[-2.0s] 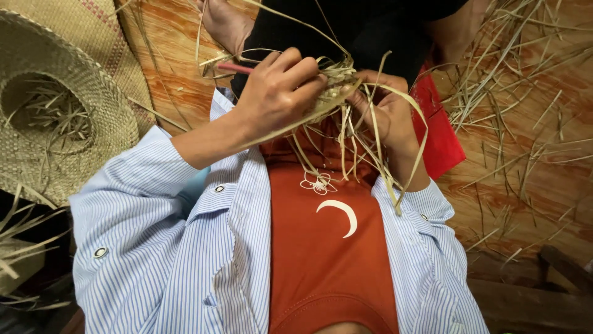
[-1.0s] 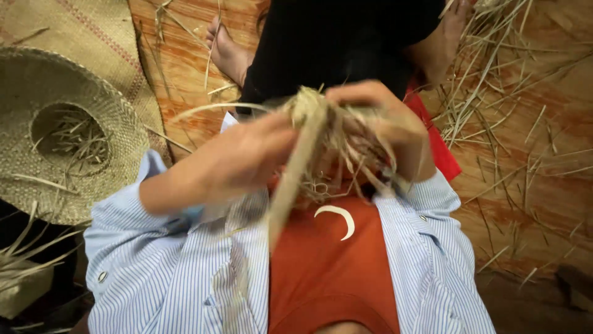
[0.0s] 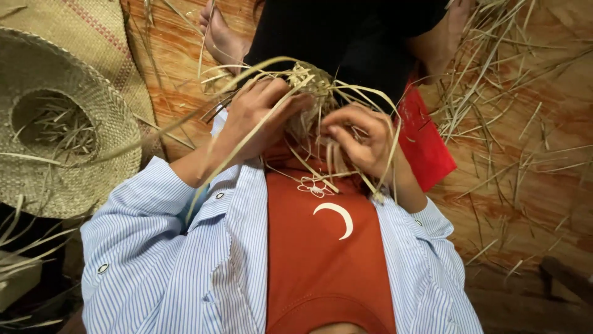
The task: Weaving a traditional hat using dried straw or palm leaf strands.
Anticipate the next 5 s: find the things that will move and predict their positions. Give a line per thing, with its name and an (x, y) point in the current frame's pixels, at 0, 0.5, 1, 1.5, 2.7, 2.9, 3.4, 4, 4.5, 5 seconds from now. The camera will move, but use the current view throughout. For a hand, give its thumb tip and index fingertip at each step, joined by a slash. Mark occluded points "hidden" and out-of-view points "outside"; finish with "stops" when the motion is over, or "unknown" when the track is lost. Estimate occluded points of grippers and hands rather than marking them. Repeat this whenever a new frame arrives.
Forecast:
small woven straw piece with loose strands: (310, 93) (305, 94) (299, 93) (305, 88) (309, 87) (310, 87) (310, 91) (306, 87) (306, 87) (300, 102)
left hand: (295, 102)/(311, 99) (288, 99)/(295, 102) (291, 104)/(300, 87) (293, 104)/(302, 97) (294, 109)/(298, 109) (297, 110)/(301, 105) (299, 106)/(301, 102) (296, 105)/(292, 112) (286, 109)/(291, 105) (278, 102)/(283, 105)
right hand: (329, 129)/(322, 124) (339, 111)/(328, 108) (326, 106)/(325, 94) (331, 100)/(333, 100) (333, 99)/(334, 101) (338, 100)/(336, 103) (329, 96)/(332, 97) (328, 95)/(328, 99) (327, 96)/(328, 96) (324, 101)/(324, 98)

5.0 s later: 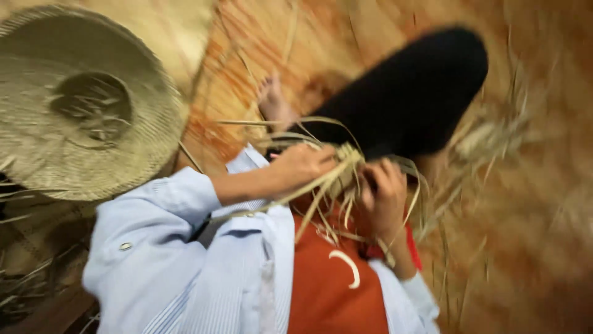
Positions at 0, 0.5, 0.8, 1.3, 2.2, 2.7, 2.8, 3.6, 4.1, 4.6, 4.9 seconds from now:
small woven straw piece with loose strands: (343, 167) (330, 182) (326, 181) (330, 179) (334, 173) (332, 169) (325, 174) (444, 82) (473, 88) (468, 98) (466, 97)
thin pink-handled tool: hidden (289, 137) hidden hidden (293, 132) hidden hidden hidden (351, 52) (377, 14) (385, 3)
left hand: (329, 160)/(330, 164) (337, 167)/(344, 157) (335, 170)/(339, 165) (341, 166)/(341, 165) (341, 151)/(369, 134) (305, 166)/(350, 153) (322, 156)/(359, 134) (315, 56)/(356, 19) (446, 92)/(459, 88) (453, 71)/(469, 80) (462, 69)/(466, 80)
right hand: (360, 174)/(362, 171) (352, 178)/(353, 167) (348, 176)/(350, 171) (337, 178)/(342, 169) (349, 178)/(366, 170) (352, 172)/(356, 173) (344, 185)/(349, 173) (459, 99)/(481, 76) (452, 117)/(476, 90) (468, 116)/(464, 112) (466, 116)/(466, 104)

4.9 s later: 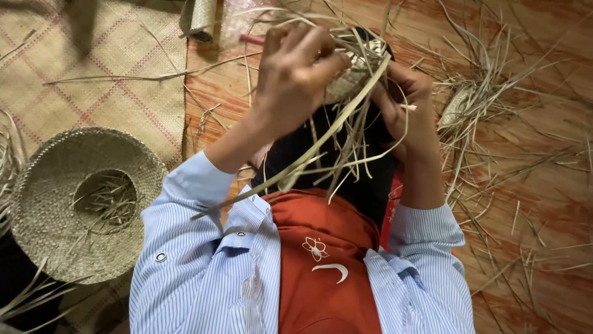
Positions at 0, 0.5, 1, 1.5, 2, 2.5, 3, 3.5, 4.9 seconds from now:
small woven straw piece with loose strands: (355, 71) (343, 60) (342, 61) (341, 64) (354, 64) (364, 68) (364, 74) (359, 77) (362, 89)
thin pink-handled tool: (253, 40) (257, 47) (255, 47) (254, 50) (271, 63) (281, 68) (287, 69) (273, 75) hidden
left hand: (339, 53)/(346, 58) (328, 61)/(335, 58) (325, 52)/(334, 54) (338, 56)/(338, 53) (345, 71)/(355, 66) (365, 77)/(354, 69) (345, 77)/(349, 74) (347, 75)/(337, 76) (359, 120)/(361, 87)
right hand: (362, 84)/(358, 75) (391, 78)/(403, 73) (364, 93)/(362, 74) (374, 80)/(380, 71) (374, 81)/(379, 77) (380, 86)/(386, 87) (377, 93)/(382, 88) (374, 93)/(380, 87) (390, 88)/(388, 84)

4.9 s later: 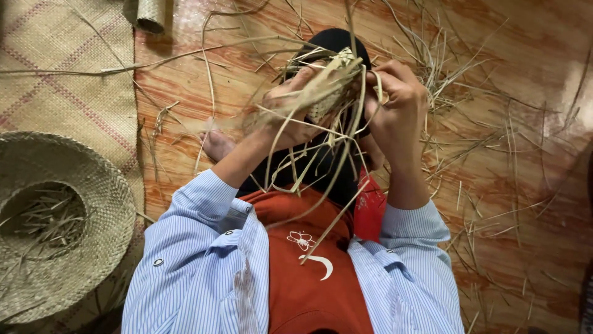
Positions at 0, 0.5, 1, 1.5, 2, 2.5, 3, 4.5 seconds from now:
small woven straw piece with loose strands: (334, 83) (328, 83) (343, 66) (354, 65) (356, 71) (351, 72) (352, 67) (357, 69)
left hand: (333, 114)/(333, 82) (331, 111)/(334, 80) (306, 94)/(319, 85) (335, 83)/(335, 71) (330, 86)/(332, 71) (333, 88)/(339, 77) (346, 91)/(341, 81) (339, 86)/(358, 52)
right hand: (360, 80)/(358, 77) (346, 86)/(357, 82) (358, 76)/(393, 60) (345, 98)/(373, 74) (345, 102)/(370, 79) (344, 101)/(373, 79) (364, 84)/(382, 80) (371, 77)/(391, 66)

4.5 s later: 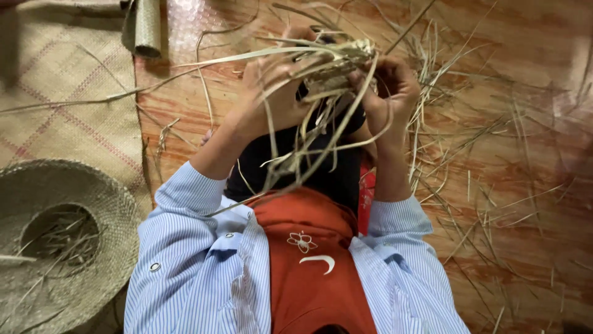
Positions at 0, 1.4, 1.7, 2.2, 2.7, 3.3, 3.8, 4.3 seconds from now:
small woven straw piece with loose strands: (335, 70) (303, 125) (298, 165) (294, 170) (302, 161) hidden hidden (278, 209)
left hand: (320, 87)/(334, 53) (262, 117)/(255, 119) (283, 159)/(291, 159) (287, 194)/(292, 155) (301, 182)/(300, 155) (160, 147)/(180, 137) (230, 193)/(232, 185) (193, 189)/(198, 186)
right hand: (350, 76)/(368, 64) (332, 127)/(337, 105) (318, 169)/(320, 139) (324, 173)/(321, 157) (328, 158)/(327, 150) (368, 164)/(368, 156) unknown

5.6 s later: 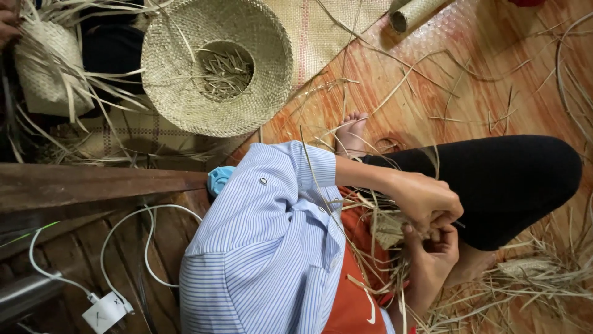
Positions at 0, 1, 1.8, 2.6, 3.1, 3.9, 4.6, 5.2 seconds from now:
small woven straw piece with loose strands: (394, 225) (427, 216) (432, 221) (425, 217) (429, 217) (433, 217) (432, 217) (427, 215)
thin pink-handled tool: hidden hidden (430, 167) (404, 169) (405, 167) (406, 164) stops
left hand: (424, 228)/(433, 221) (454, 208)/(460, 197) (439, 212)/(426, 214) (439, 212)/(442, 205) (414, 218)/(430, 219) (439, 206)/(447, 205) (434, 206)/(435, 204) (426, 201)/(437, 207)
right hand: (409, 229)/(430, 222) (427, 218)/(451, 216) (444, 222)/(432, 224) (440, 221)/(436, 220) (440, 224)/(435, 221) (443, 226)/(437, 222) (440, 225)/(436, 221) (439, 223)/(435, 218)

